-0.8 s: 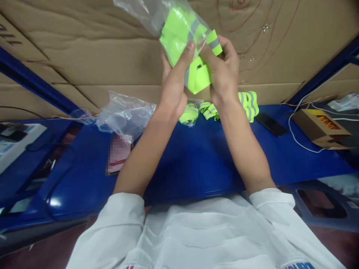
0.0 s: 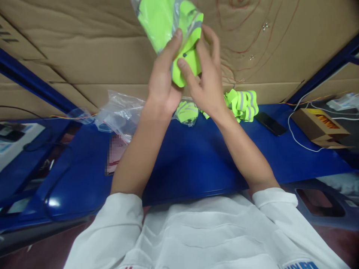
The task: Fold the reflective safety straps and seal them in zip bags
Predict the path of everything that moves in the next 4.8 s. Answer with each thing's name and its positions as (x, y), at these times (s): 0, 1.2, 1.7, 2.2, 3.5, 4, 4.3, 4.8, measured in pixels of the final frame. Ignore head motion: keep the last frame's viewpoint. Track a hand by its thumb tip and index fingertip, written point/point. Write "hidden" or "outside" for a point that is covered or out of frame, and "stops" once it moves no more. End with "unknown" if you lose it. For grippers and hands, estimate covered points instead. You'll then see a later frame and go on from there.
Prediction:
folded neon yellow reflective strap: (173, 36) (200, 100) (195, 110) (186, 114) (194, 111) (197, 112) stops
clear plastic zip bag: (165, 22) (201, 87) (194, 101) (187, 104) (195, 103) (197, 105) stops
left hand: (177, 33)/(193, 29) (210, 61)/(207, 79) (196, 98)/(195, 75) (191, 73)/(197, 85) (194, 84)/(197, 84) (198, 91)/(202, 86) (198, 93)/(203, 85) (200, 92)/(206, 86)
right hand: (180, 61)/(183, 28) (202, 85)/(203, 87) (204, 87)/(209, 92) (215, 99)/(218, 88) (217, 94)/(220, 95) (221, 96)/(223, 95) (224, 93)/(224, 92) (215, 93)/(217, 93)

